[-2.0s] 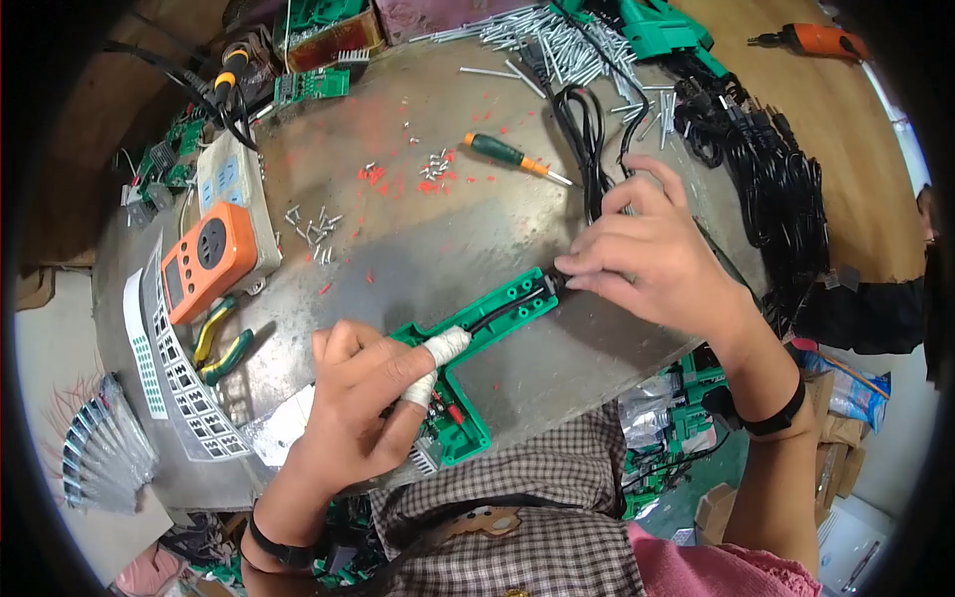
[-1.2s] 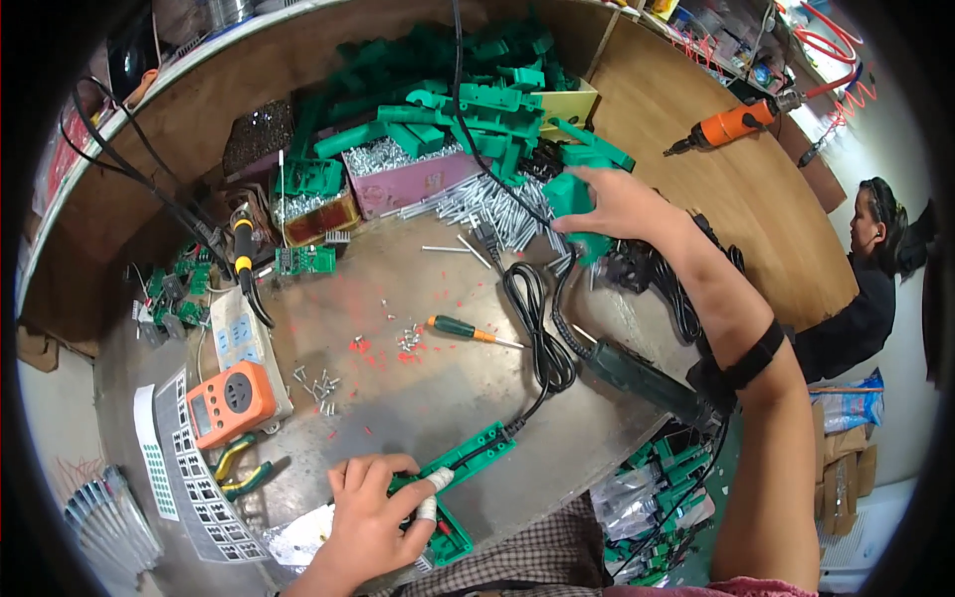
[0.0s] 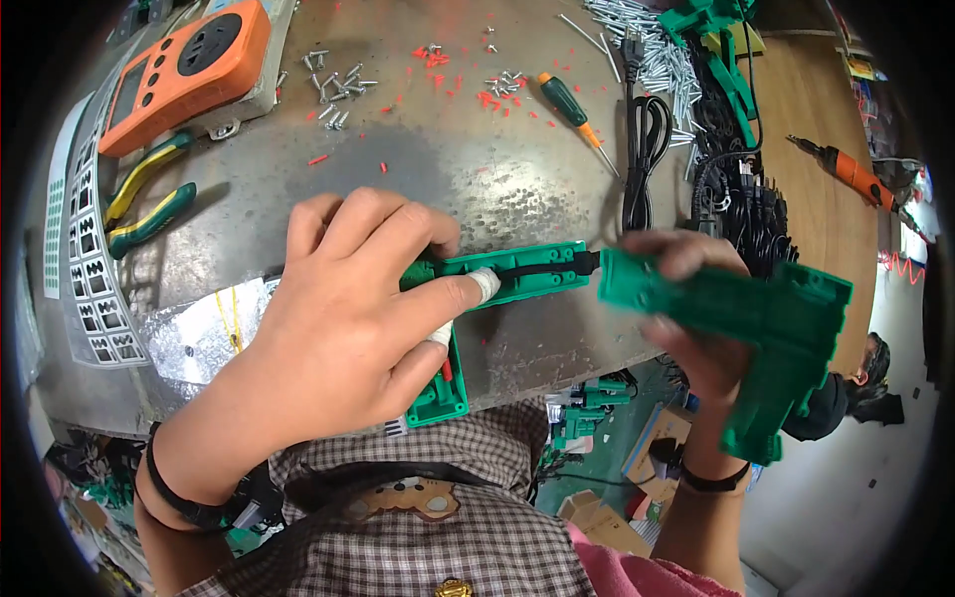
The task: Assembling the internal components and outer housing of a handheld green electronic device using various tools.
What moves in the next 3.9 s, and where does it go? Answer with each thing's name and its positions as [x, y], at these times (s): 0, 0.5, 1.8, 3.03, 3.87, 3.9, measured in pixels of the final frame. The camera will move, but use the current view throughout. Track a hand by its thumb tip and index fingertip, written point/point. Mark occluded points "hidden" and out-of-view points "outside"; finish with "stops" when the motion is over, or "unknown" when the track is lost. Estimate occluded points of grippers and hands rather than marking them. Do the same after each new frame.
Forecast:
green device body with bubble-wrapped heating plate: [430, 321] [321, 321] [321, 321] [321, 321] [359, 298] [356, 298]
green plastic housing cover: [761, 328] [458, 318] [432, 304] [432, 304] [428, 282] [426, 282]
bundled black power cord: [643, 161] [643, 161] [640, 134] [644, 166] stops
few short silver screws: [336, 90] [336, 90] [336, 90] [353, 101] [443, 412] [450, 413]
left hand: [414, 330]/[464, 293] [296, 258]/[299, 155] [459, 324]/[478, 176] [303, 120]/[350, 77] [377, 437]/[408, 418] [373, 441]/[407, 421]
right hand: [642, 336]/[651, 272] [570, 305]/[550, 242] [511, 194]/[535, 191] [443, 196]/[435, 171] [470, 422]/[467, 380] [467, 423]/[465, 376]

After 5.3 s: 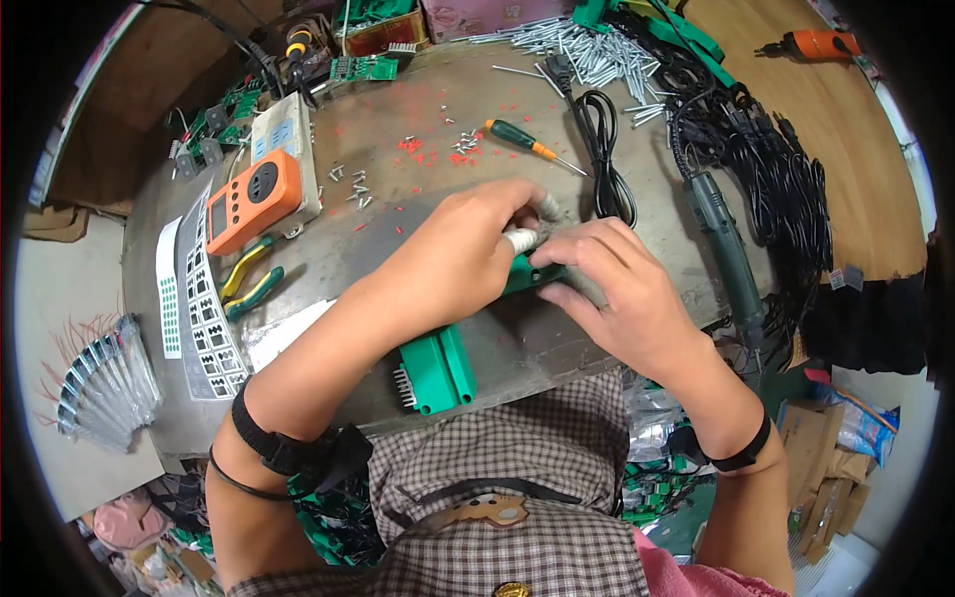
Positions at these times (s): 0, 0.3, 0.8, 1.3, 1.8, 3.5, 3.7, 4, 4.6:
green device body with bubble-wrapped heating plate: [418, 336] [424, 343] [424, 333] [421, 349] [421, 349] [409, 329] [435, 288] [444, 296] [448, 290]
green plastic housing cover: [440, 351] [442, 356] [442, 353] [443, 380] [443, 380] [433, 381] [496, 362] [512, 368] [513, 371]
dark electric screwdriver: [725, 254] [725, 254] [725, 254] [725, 254] [725, 254] [762, 220] [700, 184] [630, 159] [642, 180]
few long silver screws: [645, 113] [645, 113] [643, 103] [658, 193] [535, 340] hidden hidden hidden hidden
left hand: [521, 231]/[540, 204] [521, 256]/[543, 235] [508, 246]/[535, 222] [501, 275]/[560, 252] [494, 349]/[545, 322] [486, 313]/[514, 233] [554, 276]/[542, 185] [555, 286]/[540, 206] [551, 286]/[543, 212]
right hand: [553, 291]/[551, 259] [651, 151]/[650, 139] [645, 100]/[639, 85] [656, 186]/[650, 158] [574, 290]/[516, 286] [752, 277]/[766, 226] [811, 145]/[724, 65] [767, 162]/[707, 148] [716, 152]/[649, 140]

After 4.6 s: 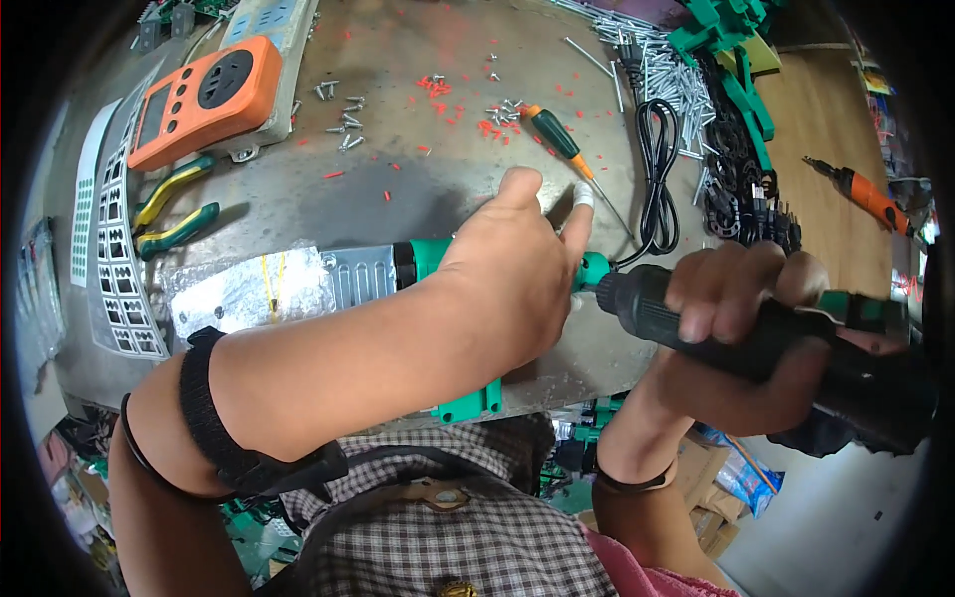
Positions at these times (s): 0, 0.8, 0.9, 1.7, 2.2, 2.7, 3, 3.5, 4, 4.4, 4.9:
green device body with bubble-wrapped heating plate: [418, 273] [426, 261] [417, 260] [411, 304] [416, 292] [407, 348] [424, 344] [417, 345] [425, 343] [425, 341] [438, 341]
green plastic housing cover: [470, 385] [479, 360] [478, 351] [495, 314] [494, 307] [465, 347] [475, 343] [468, 347] [475, 354] [477, 349] [476, 360]
dark electric screwdriver: [761, 346] [771, 381] [768, 476] outside outside [616, 539] [519, 446] [684, 445] [770, 376] [747, 383] [545, 353]
left hand: [536, 306]/[554, 219] [564, 289]/[578, 195] [566, 313]/[596, 215] [443, 383]/[534, 343] [443, 386]/[524, 340] [468, 361]/[459, 260] [468, 360]/[452, 261] [410, 281]/[445, 207] [477, 263]/[495, 204] [446, 283]/[454, 221] [482, 357]/[426, 239]
right hand: [824, 365]/[777, 296] [912, 422]/[882, 350] unknown

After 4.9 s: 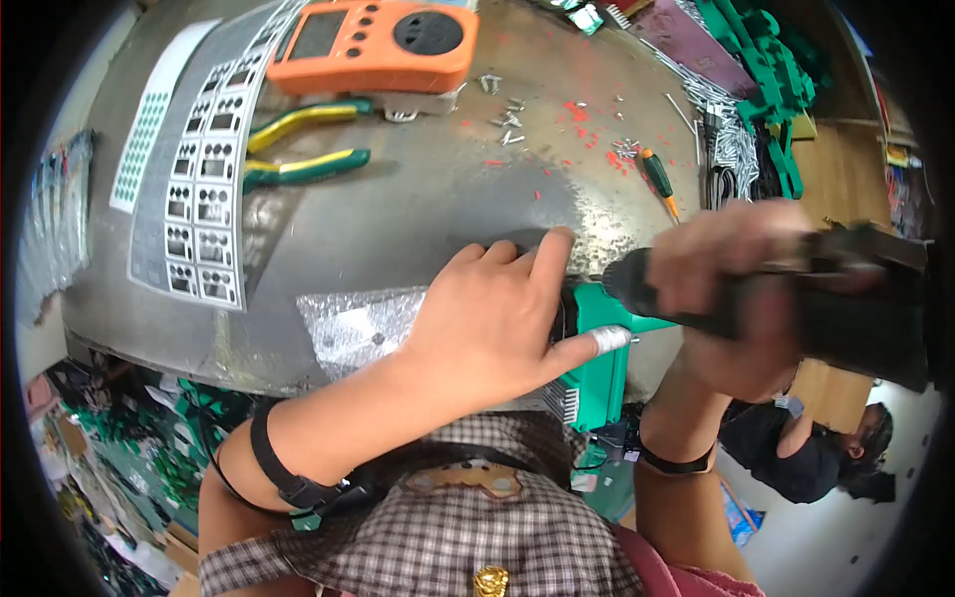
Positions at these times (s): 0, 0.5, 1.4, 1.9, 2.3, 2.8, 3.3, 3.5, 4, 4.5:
green device body with bubble-wrapped heating plate: [552, 328] [549, 330] [474, 343] [470, 345] [483, 342] [496, 331] [475, 325] [471, 328] stops
green plastic housing cover: [601, 343] [596, 347] [541, 349] [535, 349] [552, 343] [564, 342] [543, 340] stops
dark electric screwdriver: [768, 298] [773, 330] [682, 314] [679, 319] [681, 309] [688, 296] [691, 340] [685, 341] [685, 354] [676, 357]
left hand: [590, 345]/[557, 239] [595, 329]/[558, 229] [481, 376]/[479, 294] [480, 379]/[484, 295] [466, 365]/[515, 282] [482, 364]/[545, 241] [466, 385]/[480, 273] [469, 374]/[481, 278] [476, 385]/[484, 279] [477, 373]/[489, 285]
right hand: [769, 286]/[735, 240] [817, 351]/[779, 266] [781, 291]/[767, 277] [782, 296]/[764, 283] [783, 294]/[763, 282] [781, 280]/[758, 268] [790, 339]/[769, 324] [785, 340]/[769, 328] [788, 343]/[772, 331] [776, 354]/[759, 338]

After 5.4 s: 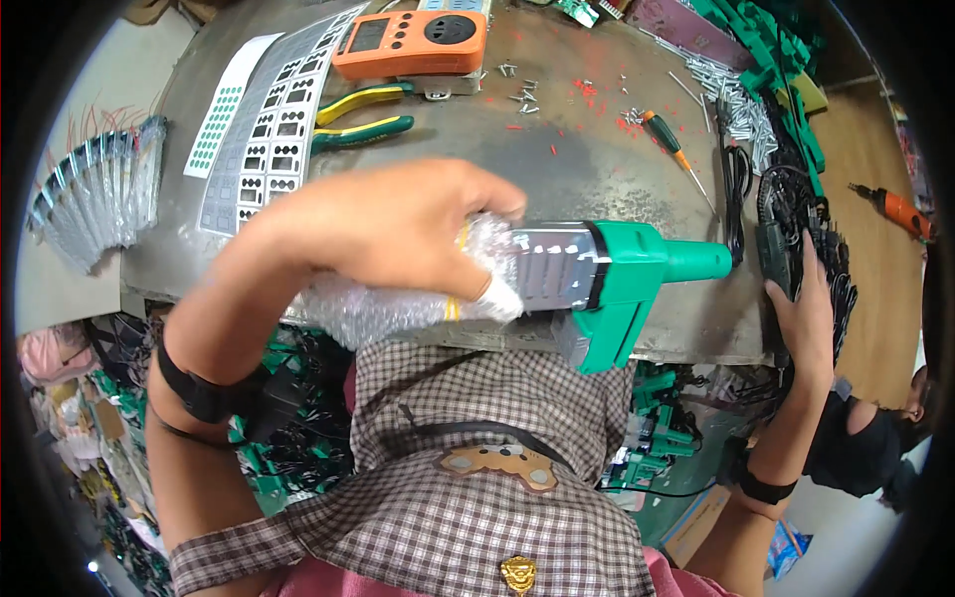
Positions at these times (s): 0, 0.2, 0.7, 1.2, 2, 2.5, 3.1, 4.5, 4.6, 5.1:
green device body with bubble-wrapped heating plate: [575, 269] [583, 237] [511, 266] [511, 266] [511, 266] [511, 266] [516, 283] [515, 283] [513, 281] [523, 270]
green plastic housing cover: [631, 276] [630, 253] hidden hidden hidden hidden hidden hidden hidden hidden
sheet of display panel stickers: [276, 127] [276, 127] [274, 132] [261, 121] [258, 163] [258, 173] stops
gray display panel sticker: hidden hidden hidden [247, 95] [158, 92] [330, 125] [640, 279] [554, 282] [556, 282] [555, 266]
left hand: [487, 296]/[486, 245] [459, 253]/[478, 202] [251, 150]/[235, 108] [215, 137]/[208, 89] [172, 105]/[179, 65] [393, 40]/outside [503, 336]/[493, 235] [488, 330]/[515, 289] [494, 332]/[521, 281] [506, 326]/[500, 202]
right hand: [778, 287]/[806, 224] [664, 295]/[645, 204] [497, 213]/[495, 109] [281, 85]/[298, 98] [253, 87]/[271, 89] [452, 4]/[442, 39] [661, 260]/[661, 271] [579, 289]/[612, 281] [586, 286]/[633, 262] [605, 305]/[595, 269]

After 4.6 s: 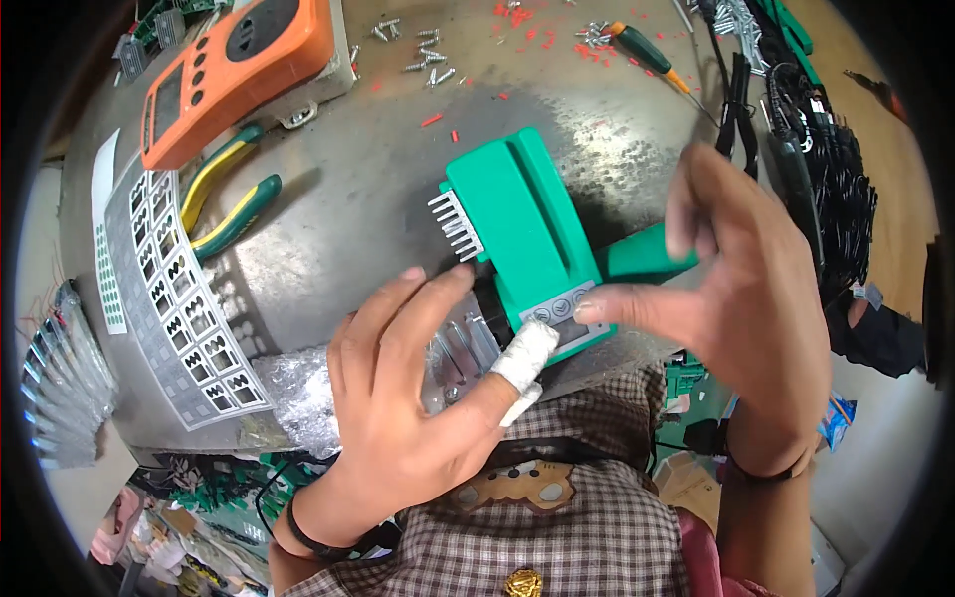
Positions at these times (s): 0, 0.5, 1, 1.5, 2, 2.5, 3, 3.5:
green device body with bubble-wrapped heating plate: [507, 313] [515, 295] [512, 277] [493, 261] [289, 531] [273, 451] hidden hidden
bundled black power cord: [736, 119] [736, 119] [736, 119] [746, 91] [696, 113] hidden hidden hidden
bubble-wrapped heating plate with red wires: [85, 343] [85, 343] [85, 343] [85, 343] [85, 343] [85, 343] [84, 334] [232, 278]
left hand: [504, 391]/[520, 338] [515, 364]/[455, 253] [498, 352]/[452, 246] [604, 307]/[625, 154] outside/[303, 577] [296, 493]/[280, 476] [104, 336]/[87, 346] [246, 356]/[145, 287]
right hand: [606, 311]/[666, 272] [639, 345]/[622, 313] [609, 344]/[573, 318] [696, 239]/[666, 208] [696, 272]/[706, 185] [382, 488]/[323, 480] [566, 370]/[528, 315] [775, 75]/[780, 69]

